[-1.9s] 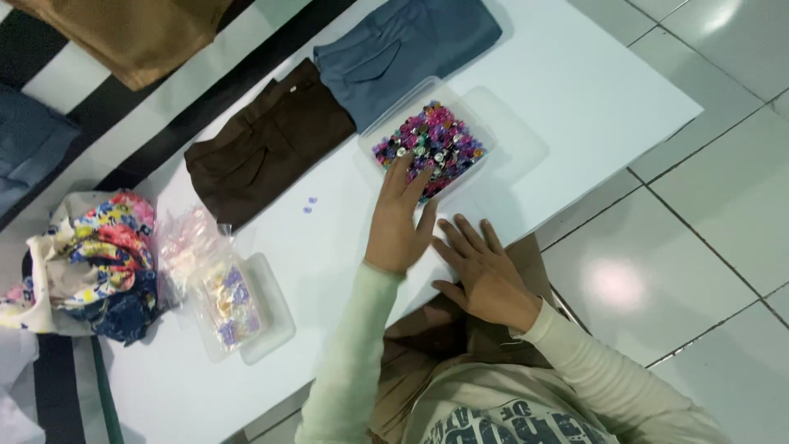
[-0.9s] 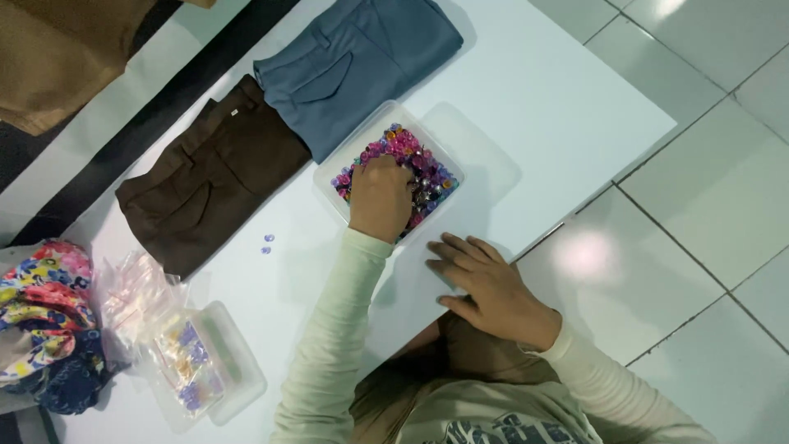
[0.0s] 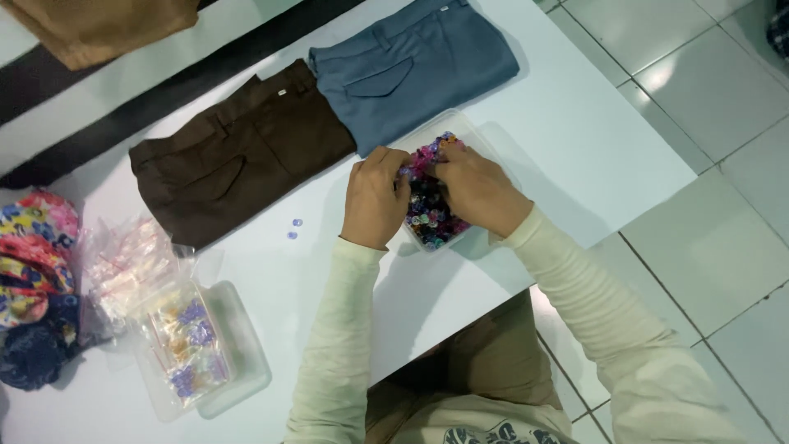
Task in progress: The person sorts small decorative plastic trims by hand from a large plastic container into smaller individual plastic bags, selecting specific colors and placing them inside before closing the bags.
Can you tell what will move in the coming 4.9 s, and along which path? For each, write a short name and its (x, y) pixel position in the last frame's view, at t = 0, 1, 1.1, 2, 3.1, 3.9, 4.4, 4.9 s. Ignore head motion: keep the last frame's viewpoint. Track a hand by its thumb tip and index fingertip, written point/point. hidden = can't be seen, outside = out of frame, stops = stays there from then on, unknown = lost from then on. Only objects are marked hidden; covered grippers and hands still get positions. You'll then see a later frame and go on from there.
left hand: (402, 178)/(411, 164) (393, 185)/(400, 163) (394, 185)/(401, 170) (404, 182)/(405, 178) (420, 165)/(421, 156) (438, 187)/(455, 164) (425, 195)/(431, 178) (417, 196)/(420, 183)
right hand: (452, 185)/(441, 182) (431, 189)/(416, 179) (431, 181)/(421, 178) (444, 183)/(432, 184) (445, 164)/(433, 151) (487, 174)/(474, 179) (470, 189)/(462, 186) (458, 172)/(438, 165)

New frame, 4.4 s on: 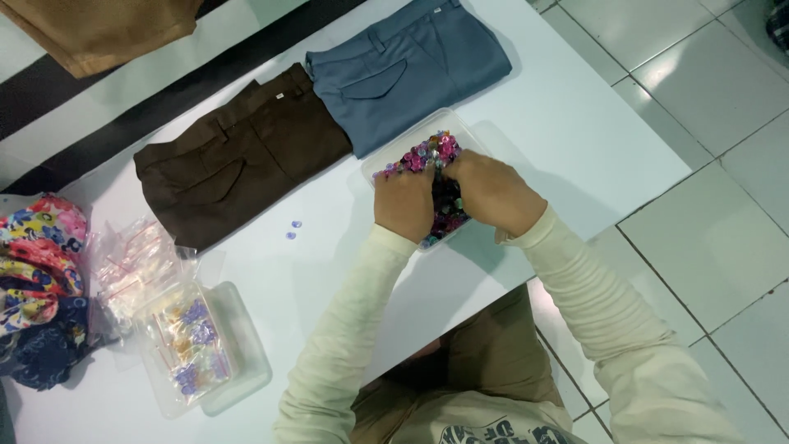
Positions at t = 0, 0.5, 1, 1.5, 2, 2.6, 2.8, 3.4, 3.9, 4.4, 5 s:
translucent purple button: hidden hidden hidden hidden hidden hidden hidden (321, 233) (292, 249) (295, 252) (295, 244)
translucent purple button: hidden hidden hidden hidden hidden hidden hidden (337, 236) (295, 245) (297, 244) (297, 238)
left hand: (422, 194)/(428, 178) (415, 195)/(417, 182) (389, 193)/(400, 191) (395, 192)/(398, 185) (395, 190)/(397, 181) (395, 190)/(398, 183) (400, 192)/(404, 185) (322, 237)/(319, 231) (296, 253)/(289, 249) (279, 248)/(274, 240) (299, 255)/(292, 249)
right hand: (465, 187)/(457, 184) (453, 170)/(433, 164) (444, 190)/(435, 189) (430, 195)/(421, 199) (435, 193)/(424, 196) (432, 187)/(428, 195) (432, 184)/(418, 180) (333, 248)/(321, 235) (294, 247)/(290, 242) (293, 230)/(283, 221) (296, 245)/(288, 240)

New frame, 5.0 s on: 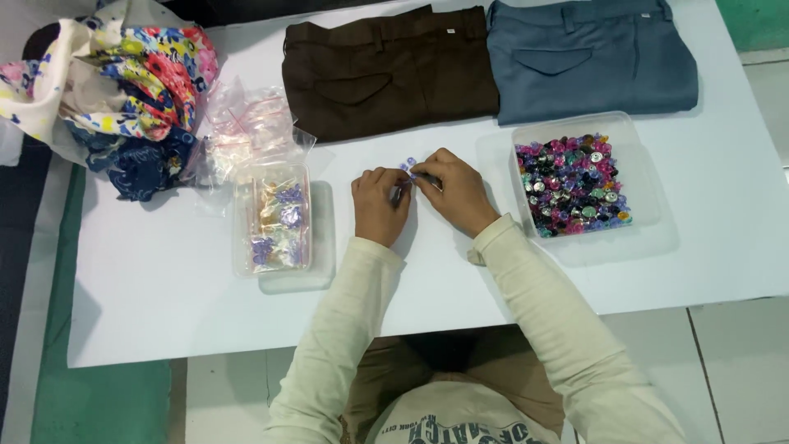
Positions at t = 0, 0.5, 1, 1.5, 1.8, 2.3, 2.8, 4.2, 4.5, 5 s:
left hand: (407, 191)/(407, 182) (409, 206)/(390, 175) (467, 285)/(439, 243) (570, 252)/(579, 228) (575, 203)/(598, 179) (549, 192)/(552, 185) (559, 180)/(561, 183) (554, 177)/(554, 178) (533, 210)/(545, 190) (556, 189)/(561, 190)
right hand: (418, 180)/(412, 172) (435, 191)/(432, 176) (491, 294)/(486, 273) (614, 292)/(612, 273) (698, 253)/(714, 233) (617, 199)/(607, 178) (621, 188)/(610, 191) (578, 229)/(571, 225) (600, 195)/(587, 190) (621, 210)/(622, 220)

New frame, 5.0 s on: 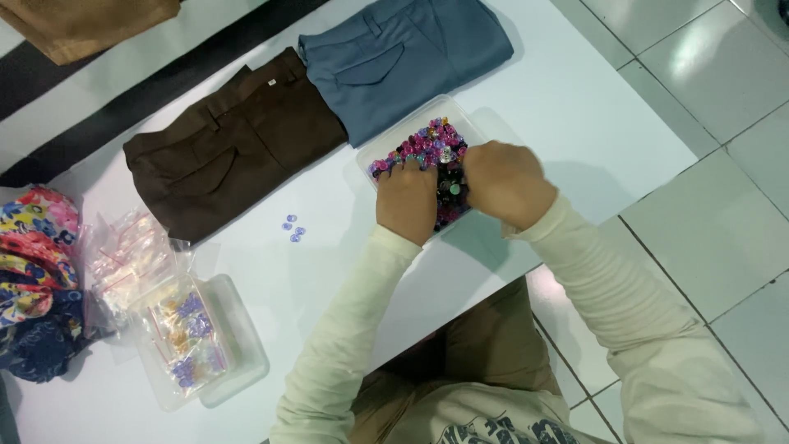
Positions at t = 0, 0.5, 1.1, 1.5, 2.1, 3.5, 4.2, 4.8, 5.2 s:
translucent purple button: hidden hidden hidden hidden hidden (308, 240) (285, 244) (293, 243) (293, 244)
translucent purple button: hidden hidden hidden hidden hidden (318, 242) (304, 233) stops
left hand: (422, 184)/(428, 182) (442, 192)/(458, 178) (416, 181)/(428, 166) (412, 172)/(422, 164) (430, 153)/(435, 144) (298, 251)/(296, 243) (280, 255)/(272, 246) (286, 258)/(282, 251) (282, 253)/(279, 247)
right hand: (478, 181)/(484, 189) (492, 162)/(489, 167) (463, 148)/(460, 159) (452, 145)/(452, 153) (443, 136)/(438, 137) (309, 256)/(295, 255) (294, 246)/(282, 239) (295, 244)/(287, 239) (294, 238)/(281, 233)

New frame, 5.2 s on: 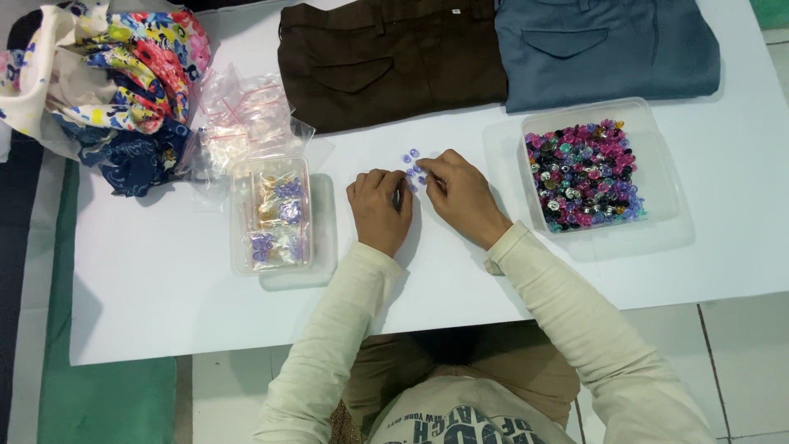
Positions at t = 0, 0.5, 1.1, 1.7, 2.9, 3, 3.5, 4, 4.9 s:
left hand: (403, 186)/(404, 178) (395, 180)/(394, 171) (421, 226)/(416, 219) (637, 211)/(653, 207) (550, 172)/(552, 176) (549, 170)/(553, 174) (549, 163)/(559, 165) (563, 165)/(563, 167) (524, 179)/(539, 169)
right hand: (431, 176)/(419, 166) (435, 174)/(423, 153) (456, 232)/(454, 209) (738, 240)/(722, 214) (618, 184)/(621, 195) (628, 185)/(628, 196) (619, 181)/(609, 181) (617, 170)/(603, 161) (617, 171)/(613, 158)

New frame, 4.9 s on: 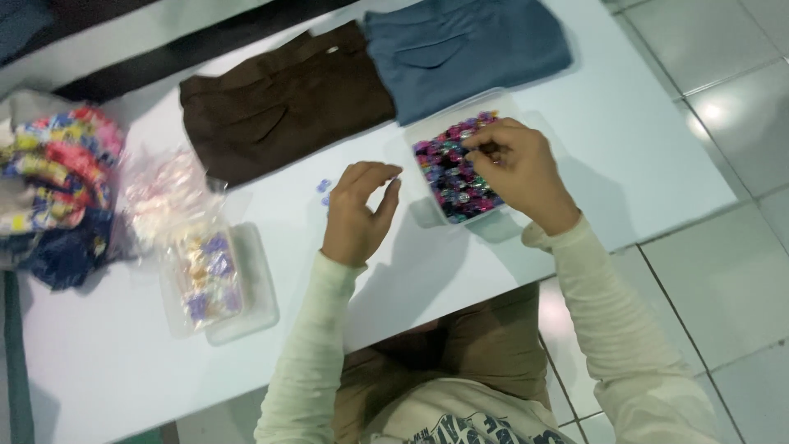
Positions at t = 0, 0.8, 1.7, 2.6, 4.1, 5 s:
translucent purple button: (398, 176) (326, 229) (333, 227) stops
translucent purple button: (466, 150) (342, 222) stops
left hand: (395, 182)/(402, 171) (324, 236)/(315, 230) (318, 221)/(316, 215) (302, 205)/(288, 186) (313, 150)/(302, 149) (305, 161)/(307, 158)
right hand: (474, 155)/(467, 144) (337, 229)/(328, 210) (328, 207)/(322, 203) (321, 195)/(314, 178) (301, 151)/(296, 149) (306, 170)/(298, 146)

